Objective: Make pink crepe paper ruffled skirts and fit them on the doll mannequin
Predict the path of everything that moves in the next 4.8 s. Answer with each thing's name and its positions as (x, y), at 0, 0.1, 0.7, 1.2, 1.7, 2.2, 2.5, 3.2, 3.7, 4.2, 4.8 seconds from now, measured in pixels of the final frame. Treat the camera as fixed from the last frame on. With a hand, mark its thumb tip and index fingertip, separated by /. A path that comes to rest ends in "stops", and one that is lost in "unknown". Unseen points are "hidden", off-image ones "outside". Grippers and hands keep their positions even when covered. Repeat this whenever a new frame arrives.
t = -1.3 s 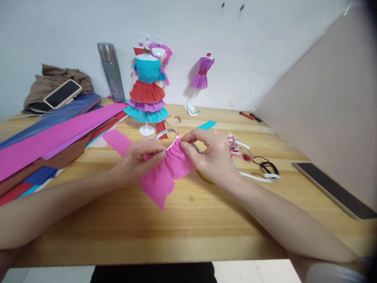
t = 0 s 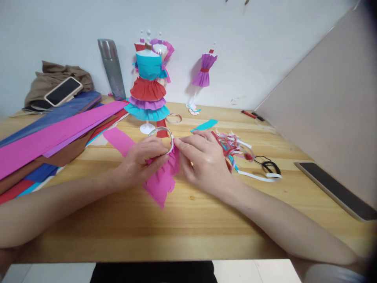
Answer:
pink ruffled crepe paper skirt: (168, 165) (172, 162) (173, 156) (169, 156) (168, 160) (170, 163) (170, 162) (179, 158) (181, 158) (181, 158) (182, 165)
thin roll of double-sided tape: (166, 136) (166, 136) (166, 129) (166, 130) (167, 131) (164, 134) (161, 135) (165, 135) (167, 135) (168, 136) (174, 135)
right hand: (181, 148)/(172, 147) (185, 143)/(175, 143) (183, 138)/(184, 139) (187, 138)/(181, 141) (186, 143)/(170, 135) (185, 149)/(169, 140) (186, 149)/(168, 142) (183, 143)/(190, 146) (192, 132)/(196, 140) (187, 140)/(192, 148) (196, 129)/(203, 136)

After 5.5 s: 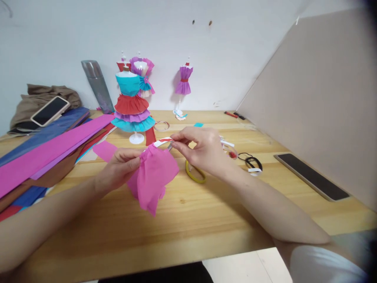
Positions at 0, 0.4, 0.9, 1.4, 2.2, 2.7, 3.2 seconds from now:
pink ruffled crepe paper skirt: (155, 173) (161, 177) (162, 178) (160, 178) (160, 184) (157, 184) (156, 182)
thin roll of double-sided tape: (161, 145) (162, 148) (161, 150) (161, 150) (161, 157) stops
left hand: (148, 161)/(151, 169) (146, 164)/(155, 166) (149, 165)/(157, 170) (149, 165)/(155, 171) (152, 170)/(158, 172) (152, 167)/(157, 172) (151, 166)/(155, 170)
right hand: (172, 143)/(173, 148) (176, 145)/(178, 151) (170, 146)/(176, 152) (174, 148)/(177, 152) (175, 163)/(174, 164) (170, 163)/(172, 164) (172, 159)/(168, 159)

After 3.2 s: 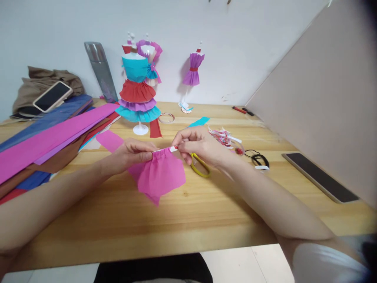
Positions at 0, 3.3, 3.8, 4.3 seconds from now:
pink ruffled crepe paper skirt: (161, 173) (141, 163) (141, 158) (142, 154)
left hand: (157, 156)/(161, 161) (146, 150)/(141, 163) unknown
right hand: (179, 151)/(174, 150) (176, 137)/(180, 142) (189, 126)/(201, 134) (174, 137)/(169, 144)

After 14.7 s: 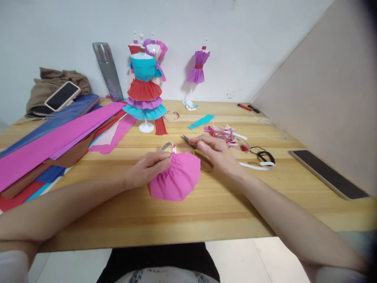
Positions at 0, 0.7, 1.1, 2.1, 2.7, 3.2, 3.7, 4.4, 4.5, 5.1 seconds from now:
pink ruffled crepe paper skirt: (176, 176) (163, 182) (163, 163) (166, 162) (167, 164) (167, 163) (169, 173) (168, 166) (167, 166) (164, 158)
thin roll of double-sided tape: (167, 151) (174, 162) (176, 147) (178, 144) (179, 143) (182, 141) (180, 146) (178, 138) (178, 137) (177, 128)
scissors with yellow and red handles: (199, 152) (194, 147) (194, 147) (194, 147) (194, 147) (194, 147) (194, 147) (202, 153) (202, 153) (207, 131)
left hand: (172, 159)/(159, 170) (172, 155)/(179, 155) (165, 138)/(163, 146) (169, 145)/(165, 141) (167, 154)/(164, 147) (167, 153)/(163, 154) (168, 167)/(162, 169) (162, 153)/(156, 156) (162, 152)/(156, 156) (155, 144)/(153, 147)
right hand: (196, 144)/(188, 144) (188, 164)/(180, 167) (191, 154)/(182, 158) (191, 153)/(183, 155) (193, 151)/(184, 153) (195, 148)/(185, 148) (196, 150)/(184, 145) (202, 154)/(199, 147) (203, 154)/(199, 149) (210, 139)/(202, 132)

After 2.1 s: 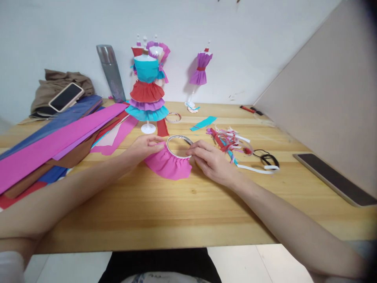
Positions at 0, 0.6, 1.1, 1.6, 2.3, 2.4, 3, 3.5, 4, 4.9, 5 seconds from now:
pink ruffled crepe paper skirt: (168, 164) (169, 166) (169, 165) (171, 175) (169, 169) (169, 168) (166, 160) (164, 153) (163, 152) stops
thin roll of double-sided tape: (180, 146) (181, 144) (184, 143) (182, 148) (181, 140) (181, 139) (179, 130) (177, 120) (177, 117) stops
scissors with yellow and red handles: (196, 148) (196, 148) (196, 148) (196, 148) (204, 156) (204, 155) (210, 133) (212, 148) (213, 151) (210, 154) (210, 154)
left hand: (171, 147)/(167, 143) (168, 156)/(166, 149) (169, 155)/(164, 156) (170, 169)/(164, 171) (164, 155)/(158, 158) (164, 155)/(158, 158) (157, 146)/(155, 149) (152, 139)/(148, 143) (150, 140)/(146, 142) stops
right hand: (193, 155)/(184, 158) (195, 153)/(186, 155) (197, 150)/(187, 150) (198, 152)/(186, 147) (204, 156)/(201, 149) (205, 156)/(201, 151) (213, 141)/(204, 135) (231, 149)/(202, 159) (226, 157)/(200, 158) unknown

